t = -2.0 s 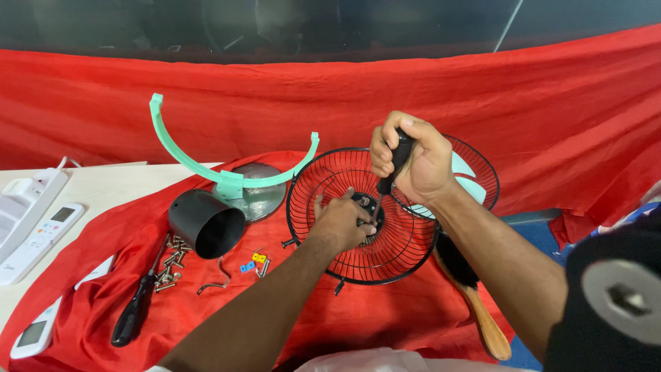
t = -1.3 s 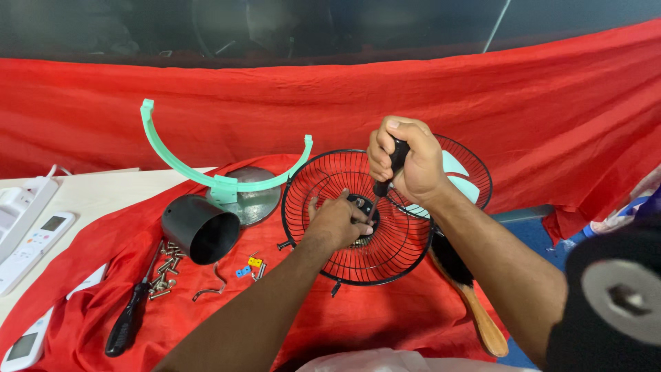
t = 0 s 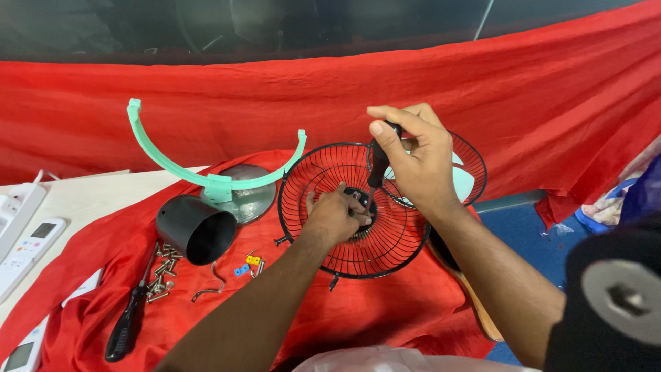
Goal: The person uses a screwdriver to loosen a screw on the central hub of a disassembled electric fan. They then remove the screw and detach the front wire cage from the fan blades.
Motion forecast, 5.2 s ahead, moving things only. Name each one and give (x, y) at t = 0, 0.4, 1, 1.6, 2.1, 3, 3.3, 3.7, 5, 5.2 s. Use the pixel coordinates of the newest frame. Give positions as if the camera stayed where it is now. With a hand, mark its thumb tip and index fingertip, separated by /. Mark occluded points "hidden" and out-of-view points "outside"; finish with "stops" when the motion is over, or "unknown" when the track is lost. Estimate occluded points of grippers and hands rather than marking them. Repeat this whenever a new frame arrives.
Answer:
right hand: (375, 127)/(372, 110) (369, 136)/(359, 119) (359, 140)/(360, 124) (373, 141)/(362, 120) (364, 149)/(357, 133) (394, 125)/(377, 127) (399, 115)/(387, 116) (388, 129)/(379, 118) (396, 139)/(382, 127) (406, 128)/(390, 122)

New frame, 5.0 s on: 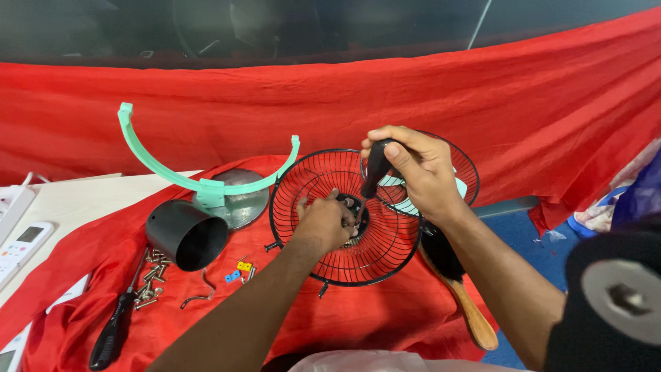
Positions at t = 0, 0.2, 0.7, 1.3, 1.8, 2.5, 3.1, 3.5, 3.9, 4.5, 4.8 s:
black-handled screwdriver: (372, 183) (377, 179) (376, 181) (369, 185) (369, 188) (375, 181) (363, 186) (353, 186) (362, 185) (367, 183) (356, 190)
right hand: (388, 146)/(373, 134) (397, 136)/(382, 129) (388, 145)/(379, 132) (370, 149)/(370, 134) (386, 145)/(375, 134) (396, 130)/(377, 129) (384, 124)/(364, 143) (376, 131)/(356, 144) (363, 149)/(363, 131) (379, 135)/(378, 134) (381, 144)/(363, 146)

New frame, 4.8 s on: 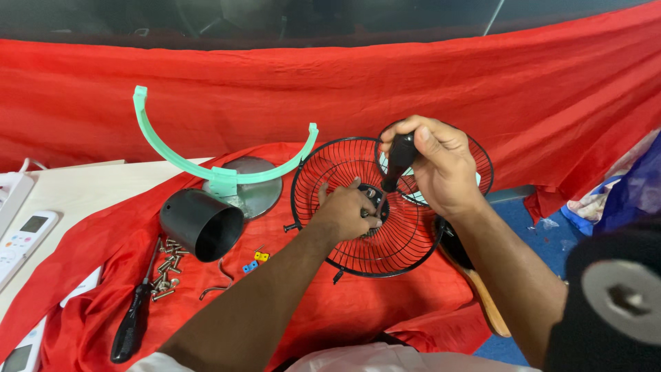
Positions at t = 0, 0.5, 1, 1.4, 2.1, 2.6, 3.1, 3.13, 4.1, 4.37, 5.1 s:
black-handled screwdriver: (393, 176) (403, 171) (400, 171) (392, 168) (386, 169) (380, 176) (385, 174) (382, 174) (379, 174) (379, 179) (393, 167)
left hand: (379, 229)/(374, 223) (379, 229)/(377, 223) (376, 231)/(374, 223) (370, 218)/(367, 216) (374, 219)/(369, 217) (375, 224)/(369, 221) (375, 227)/(370, 218) (374, 228)/(370, 218) (367, 221)/(370, 216) (365, 222)/(368, 220) (370, 223)/(369, 220)
right hand: (422, 130)/(401, 131) (430, 118)/(417, 117) (417, 120)/(415, 120) (424, 117)/(407, 112) (397, 126)/(389, 108) (373, 150)/(374, 132) (390, 143)/(383, 126) (389, 144)/(381, 127) (384, 138)/(372, 126) (399, 134)/(376, 134) (416, 102)/(395, 118)

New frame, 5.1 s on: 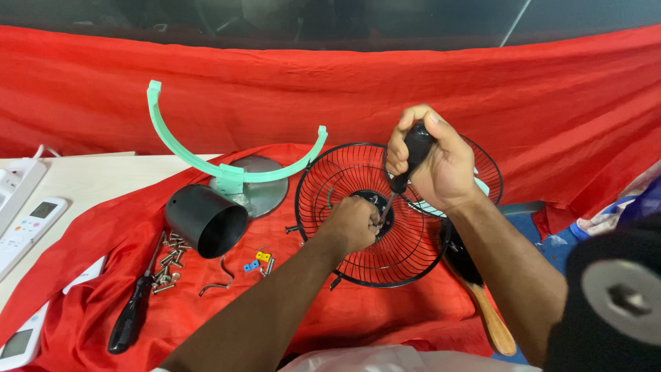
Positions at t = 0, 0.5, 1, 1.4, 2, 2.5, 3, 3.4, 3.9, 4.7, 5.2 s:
right hand: (431, 110)/(408, 126) (425, 112)/(397, 129) (401, 114)/(381, 119) (413, 124)/(392, 122) (400, 128)/(397, 115) (396, 126)/(390, 126) (427, 122)/(404, 122) (431, 121)/(415, 126) (414, 124)/(394, 119) (422, 124)/(402, 125) (407, 130)/(398, 127)

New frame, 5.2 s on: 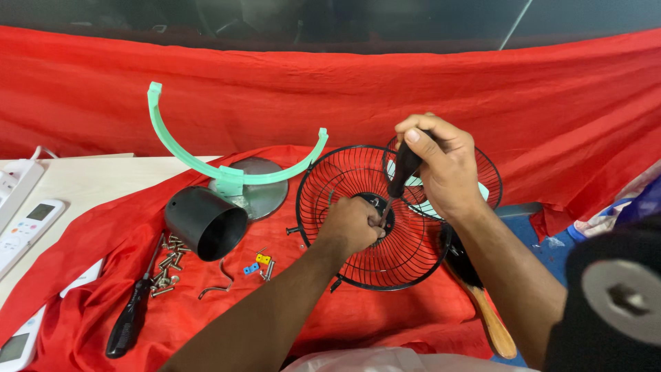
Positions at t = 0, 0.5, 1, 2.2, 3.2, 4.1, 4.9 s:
right hand: (409, 133)/(400, 130) (429, 123)/(405, 131) (418, 141)/(411, 131) (418, 150)/(422, 126) (418, 146)/(419, 129) (423, 134)/(416, 124) (403, 149)/(414, 106)

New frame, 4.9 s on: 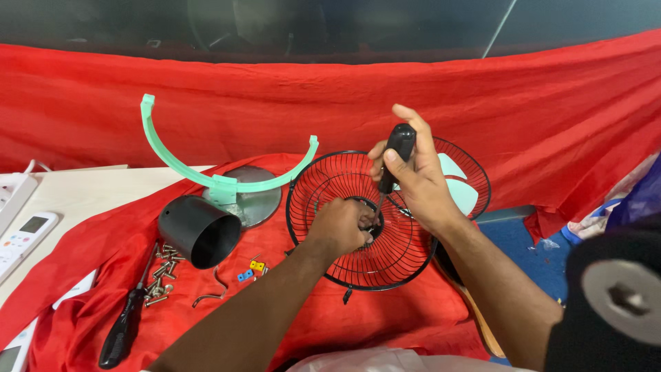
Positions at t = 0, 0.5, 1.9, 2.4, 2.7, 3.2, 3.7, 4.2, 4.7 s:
black-handled screwdriver: (390, 173) (425, 225) (407, 251) (402, 233) (429, 199) (401, 242) (410, 223) (423, 203) (404, 245)
left hand: (371, 238)/(372, 220) (360, 242)/(355, 221) (346, 249)/(346, 199) (303, 200)/(277, 168) (303, 202)/(310, 199) (296, 199)/(305, 202) stops
right hand: (389, 153)/(398, 111) (407, 217)/(397, 188) (416, 263)/(398, 239) (413, 243)/(409, 232) (436, 208)/(434, 196) (422, 255)/(405, 243) (424, 235)/(413, 226) (441, 214)/(427, 205) (426, 252)/(411, 245)

